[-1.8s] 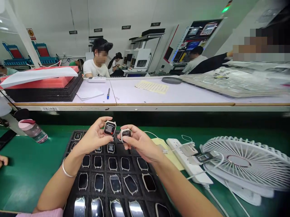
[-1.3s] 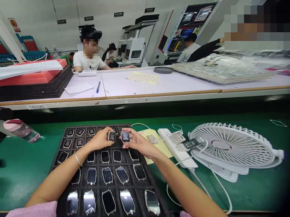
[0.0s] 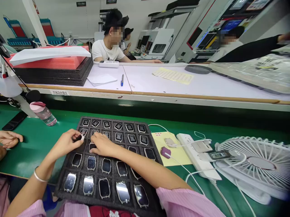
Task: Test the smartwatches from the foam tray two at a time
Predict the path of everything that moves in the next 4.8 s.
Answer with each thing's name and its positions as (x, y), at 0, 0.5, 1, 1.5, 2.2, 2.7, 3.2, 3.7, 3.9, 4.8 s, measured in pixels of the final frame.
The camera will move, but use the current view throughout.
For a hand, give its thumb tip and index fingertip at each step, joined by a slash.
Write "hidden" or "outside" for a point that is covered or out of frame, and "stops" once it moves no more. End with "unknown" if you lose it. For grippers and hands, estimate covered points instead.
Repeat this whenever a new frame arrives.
silver smartwatch body: (79, 138) (102, 101) (103, 103) (106, 104) stops
silver smartwatch body: (92, 146) (118, 110) (119, 103) (123, 103) (122, 104) stops
left hand: (82, 139)/(80, 138) (113, 104)/(106, 94) (108, 108)/(104, 99) (112, 110)/(107, 99) stops
right hand: (90, 152)/(92, 145) (114, 107)/(111, 106) (122, 105)/(116, 99) (126, 106)/(118, 98) (123, 107)/(117, 100) stops

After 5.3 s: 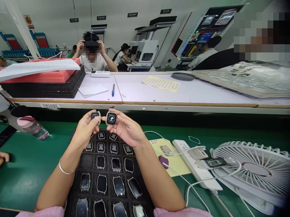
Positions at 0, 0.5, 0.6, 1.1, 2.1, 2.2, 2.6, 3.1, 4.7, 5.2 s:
silver smartwatch body: (96, 118) (100, 119) (100, 120) (101, 121) (103, 122) (103, 122) (103, 123) (102, 123) hidden hidden
silver smartwatch body: (111, 118) (115, 118) (114, 119) (115, 120) (116, 121) (116, 121) (116, 121) (115, 121) (136, 212) (150, 188)
left hand: (103, 116)/(97, 111) (102, 119)/(98, 113) (102, 121)/(99, 114) (103, 124)/(100, 115) (106, 125)/(102, 115) (104, 120)/(102, 116) (103, 122)/(103, 116) (103, 123)/(102, 116) unknown
right hand: (114, 115)/(109, 110) (113, 123)/(112, 112) (113, 123)/(112, 112) (112, 122)/(111, 113) (111, 126)/(111, 113) (112, 121)/(111, 113) (112, 120)/(112, 114) (111, 126)/(111, 114) unknown

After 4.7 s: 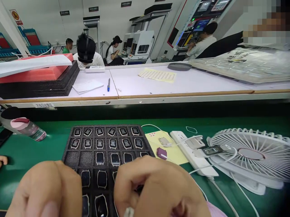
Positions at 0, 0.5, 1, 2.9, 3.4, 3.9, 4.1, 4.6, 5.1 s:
silver smartwatch body: hidden hidden (74, 158) hidden hidden hidden (91, 117) (93, 115) (97, 119)
silver smartwatch body: (129, 212) (143, 185) (156, 161) hidden hidden (138, 141) (110, 116) (109, 116) (112, 117)

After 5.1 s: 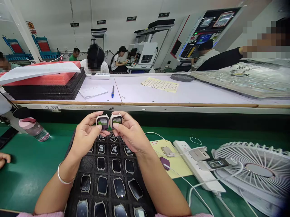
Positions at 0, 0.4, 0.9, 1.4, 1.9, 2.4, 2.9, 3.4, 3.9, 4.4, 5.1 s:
silver smartwatch body: (102, 122) (102, 122) (100, 122) (100, 111) (98, 107) (99, 110) (102, 76) (101, 56) (99, 60) (99, 105) (100, 57)
silver smartwatch body: (116, 122) (116, 121) (113, 122) (115, 111) (120, 104) (118, 111) (122, 81) (125, 54) (125, 60) (115, 104) (119, 58)
left hand: (104, 124)/(102, 112) (101, 124)/(102, 113) (102, 123)/(100, 112) (100, 115)/(99, 99) (103, 108)/(98, 99) (103, 112)/(100, 101) (106, 80)/(104, 62) (104, 73)/(103, 30) (109, 76)/(104, 33) (107, 114)/(101, 90) (108, 69)/(102, 35)
right hand: (112, 123)/(112, 115) (111, 127)/(112, 115) (109, 125)/(110, 115) (119, 104)/(113, 102) (122, 95)/(117, 94) (121, 104)/(116, 102) (125, 69)/(120, 69) (126, 71)/(123, 38) (127, 76)/(121, 45) (115, 113)/(112, 95) (119, 70)/(114, 43)

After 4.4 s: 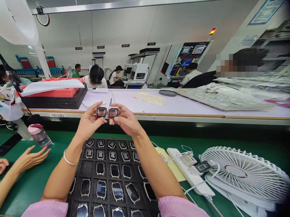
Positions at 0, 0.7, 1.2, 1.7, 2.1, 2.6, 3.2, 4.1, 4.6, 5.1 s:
silver smartwatch body: (101, 112) (103, 80) (102, 107) (102, 123) (102, 123) (101, 125) (103, 125) (102, 127) (93, 143) (77, 170)
silver smartwatch body: (113, 112) (116, 81) (114, 107) (112, 124) (112, 125) (112, 126) (113, 126) (115, 126) (132, 140) (169, 169)
left hand: (107, 119)/(103, 102) (108, 88)/(104, 68) (108, 113)/(103, 95) (106, 129)/(103, 115) (106, 129)/(103, 115) (106, 127)/(103, 119) (105, 126)/(104, 119) (103, 127)/(103, 120) unknown
right hand: (113, 119)/(111, 105) (115, 89)/(112, 73) (113, 113)/(111, 100) (112, 131)/(110, 118) (112, 131)/(110, 118) (111, 128)/(109, 120) (112, 129)/(109, 120) (118, 128)/(112, 120) (188, 206)/(155, 167) (166, 167)/(144, 152)

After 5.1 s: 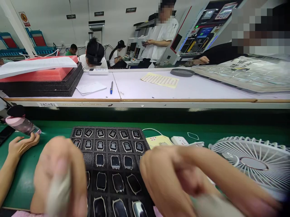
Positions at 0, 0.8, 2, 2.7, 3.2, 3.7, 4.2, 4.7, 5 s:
silver smartwatch body: (59, 193) (99, 118) (99, 122) stops
silver smartwatch body: (214, 206) (111, 118) (111, 120) (111, 120) (111, 121) (110, 122) (110, 120) stops
left hand: (77, 164)/(85, 133) (102, 124)/(100, 109) (104, 123)/(103, 116) (101, 119)/(101, 115) (102, 123)/(101, 115) (103, 121)/(101, 118) (103, 125)/(100, 115) (103, 120)/(101, 117) (102, 124)/(100, 115)
right hand: (208, 202)/(159, 163) (110, 125)/(107, 111) (108, 123)/(106, 114) (108, 125)/(106, 113) (108, 124)/(106, 114) (107, 122)/(106, 117) (107, 126)/(106, 113) (110, 120)/(108, 116) (113, 115)/(108, 113)

